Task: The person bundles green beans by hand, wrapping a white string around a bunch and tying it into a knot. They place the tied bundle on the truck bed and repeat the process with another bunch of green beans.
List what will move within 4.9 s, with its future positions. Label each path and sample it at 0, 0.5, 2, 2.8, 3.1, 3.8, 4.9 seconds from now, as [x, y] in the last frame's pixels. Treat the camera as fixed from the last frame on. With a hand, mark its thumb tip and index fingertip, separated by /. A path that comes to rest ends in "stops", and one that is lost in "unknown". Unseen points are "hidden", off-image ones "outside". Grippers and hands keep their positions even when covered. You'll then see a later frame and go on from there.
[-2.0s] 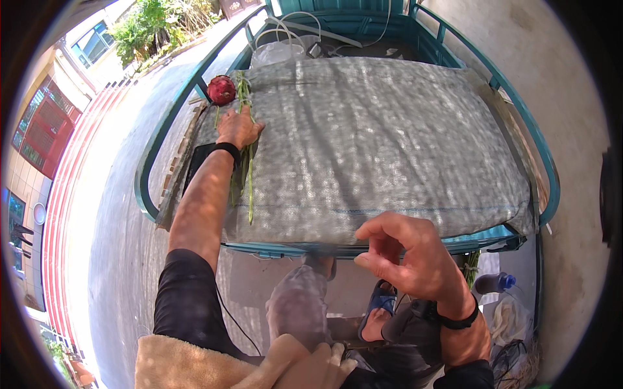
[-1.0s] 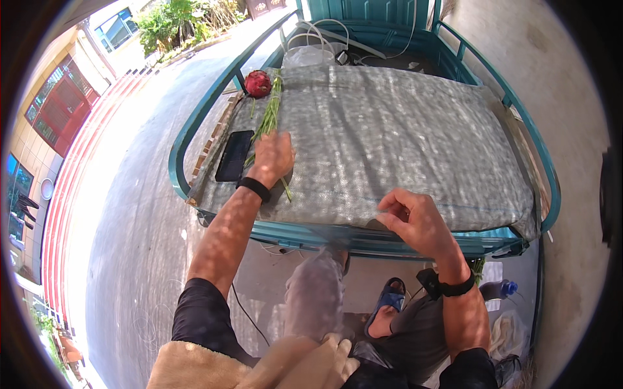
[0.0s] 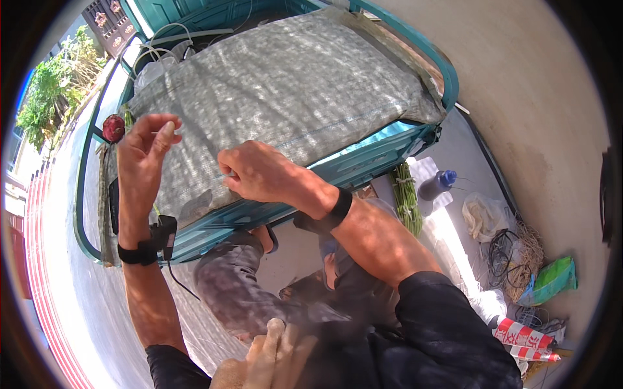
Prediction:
thick bundle of green beans: [406, 197] [406, 197] [406, 197] [406, 196] [406, 196] [412, 199] [371, 43]
white string: hidden hidden hidden [405, 182] [405, 182] [411, 182] outside
left hand: [174, 123]/[178, 118] [199, 88]/[207, 85] [234, 120]/[238, 114] [246, 135]/[248, 128] [253, 137]/[257, 130] [261, 133]/[265, 128] [249, 118]/[253, 114]
right hand: [232, 177]/[234, 168] [250, 139]/[254, 135] [434, 143]/[430, 145] [402, 209]/[415, 205] [402, 210]/[415, 204] [415, 211]/[420, 211] [420, 106]/[416, 63]

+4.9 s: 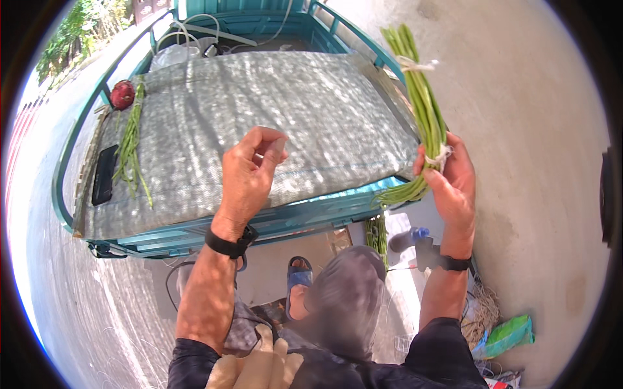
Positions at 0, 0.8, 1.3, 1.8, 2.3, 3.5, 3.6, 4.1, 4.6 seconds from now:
thick bundle of green beans: [428, 122] [202, 149] [201, 156] [201, 155] [209, 157] [225, 157] [225, 157] [244, 155] [257, 159]
white string: [415, 66] [153, 118] [155, 132] [159, 130] [172, 127] [197, 122] [198, 121] [232, 122] [251, 129]
white string: [438, 159] [238, 172] [227, 169] [227, 175] [236, 178] [250, 167] [249, 168] [260, 206] [269, 213]
left hand: [280, 138]/[283, 136] [185, 120]/[208, 102] [175, 131]/[190, 123] [179, 131]/[196, 122] [188, 130]/[205, 122] [213, 125]/[232, 120] [213, 125]/[233, 120] [242, 135]/[261, 125] [262, 140]/[268, 134]
right hand: [428, 169]/[432, 134] [242, 190]/[233, 149] [251, 184]/[250, 159] [241, 183]/[249, 176] [250, 190]/[261, 186] [273, 126]/[278, 132] [272, 129]/[278, 134] [293, 115]/[299, 112] [280, 132]/[289, 133]

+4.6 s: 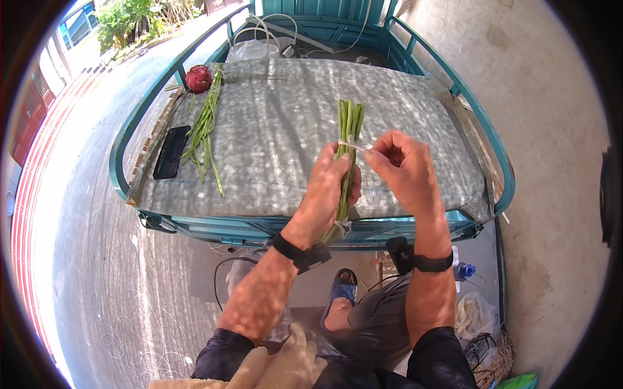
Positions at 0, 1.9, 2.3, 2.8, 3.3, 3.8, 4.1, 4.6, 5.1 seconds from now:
thick bundle of green beans: [345, 173] [327, 176] [322, 178] [313, 172] [299, 171] [296, 166] [300, 168] [309, 166] [306, 166]
white string: [353, 146] [476, 162] [475, 166] [468, 170] [454, 177] stops
white string: [342, 226] [326, 224] [329, 222] [329, 211] [321, 201] [315, 205] [318, 199] [328, 205] [325, 206]
left hand: [348, 155]/[353, 149] [332, 146]/[342, 150] [321, 143]/[335, 143] [303, 138]/[322, 136] [281, 136]/[295, 136] [273, 131]/[289, 130] [278, 129]/[300, 124] [291, 131]/[315, 122] [287, 128]/[314, 118]
right hand: [368, 151]/[376, 153] [492, 150]/[492, 155] [496, 156]/[503, 158] [421, 156]/[418, 149] [332, 213]/[343, 205] [331, 232]/[342, 228] [343, 189]/[340, 178] [320, 215]/[321, 186] [314, 215]/[314, 191]

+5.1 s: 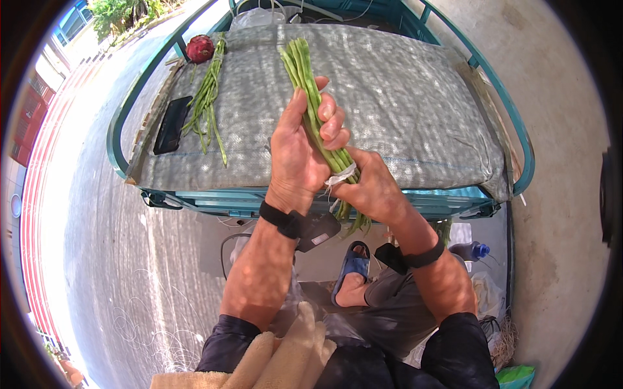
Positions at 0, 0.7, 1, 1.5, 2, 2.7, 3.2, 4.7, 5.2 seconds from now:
thick bundle of green beans: [320, 131] [319, 130] [319, 130] [324, 136] [328, 137] [326, 139] [318, 140] [339, 142] [340, 142]
white string: [342, 176] [334, 181] [334, 180] [335, 181] [342, 181] [360, 173] [441, 133] [500, 149] [496, 148]
left hand: [298, 89]/[328, 78] [299, 88]/[335, 77] [299, 87]/[331, 78] [307, 92]/[338, 83] [312, 93]/[343, 88] [316, 97]/[341, 97] [309, 98]/[332, 99] [349, 112]/[354, 113] [349, 111]/[355, 114]
right hand: [329, 185]/[328, 159] [354, 174]/[345, 173] [357, 167]/[357, 163] [357, 175]/[360, 169] [363, 171]/[366, 166] [382, 166]/[385, 162] [450, 130]/[453, 128] [507, 142]/[508, 137] [508, 147]/[509, 142]

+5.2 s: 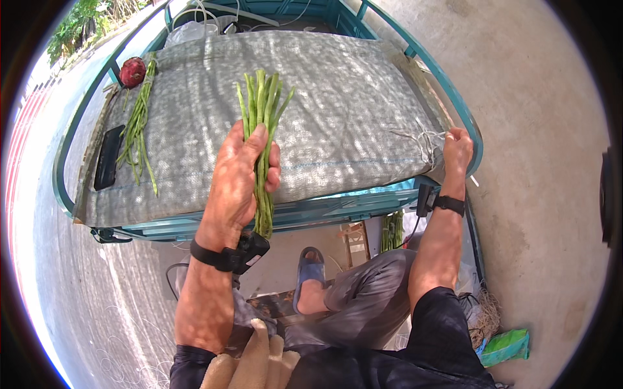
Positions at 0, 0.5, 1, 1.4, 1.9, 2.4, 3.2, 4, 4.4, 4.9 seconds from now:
thick bundle of green beans: [261, 156] [260, 154] [260, 150] [255, 154] [229, 150] [297, 120] [342, 134] stops
small bunch of loose green beans: hidden hidden hidden hidden hidden hidden hidden hidden [288, 147] [247, 148]
left hand: [262, 123]/[272, 124] [263, 122]/[272, 124] [278, 126]/[277, 129] [277, 127]/[284, 125] [231, 115]/[240, 109] [270, 96]/[282, 87] [270, 122]/[268, 115] [278, 135]/[280, 129] [269, 126]/[288, 131] [237, 119]/[251, 115]
right hand: [452, 131]/[453, 126] [465, 129]/[463, 119] [343, 100]/[326, 118] [287, 124]/[270, 149] [256, 189]/[255, 170] [330, 153]/[324, 146] [378, 129]/[385, 131] [366, 124]/[378, 128] [305, 155]/[320, 152] [364, 132]/[369, 132]

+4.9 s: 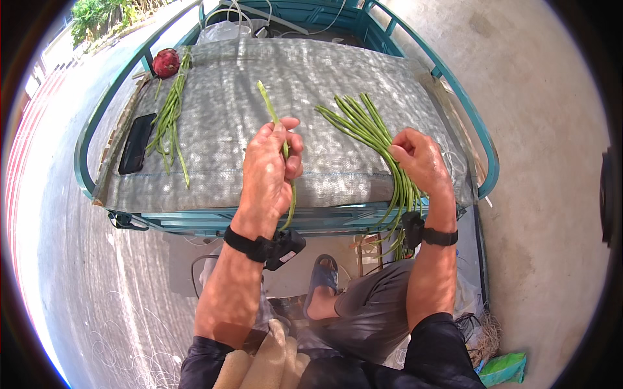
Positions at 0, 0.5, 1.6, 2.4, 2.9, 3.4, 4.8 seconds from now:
small bunch of loose green beans: [285, 151] [289, 154] [304, 151] [357, 161] [360, 160] [313, 155] [313, 157]
left hand: [279, 122]/[292, 120] [282, 121]/[295, 118] [301, 129]/[313, 124] [358, 160]/[369, 165] [364, 164]/[370, 168] [315, 129]/[328, 140] [310, 138]/[322, 138]
right hand: [392, 147]/[397, 148] [393, 159]/[399, 156] [344, 208]/[349, 196] [375, 133]/[375, 134] [371, 142]/[369, 141] [403, 145]/[405, 144] [357, 203]/[361, 197]

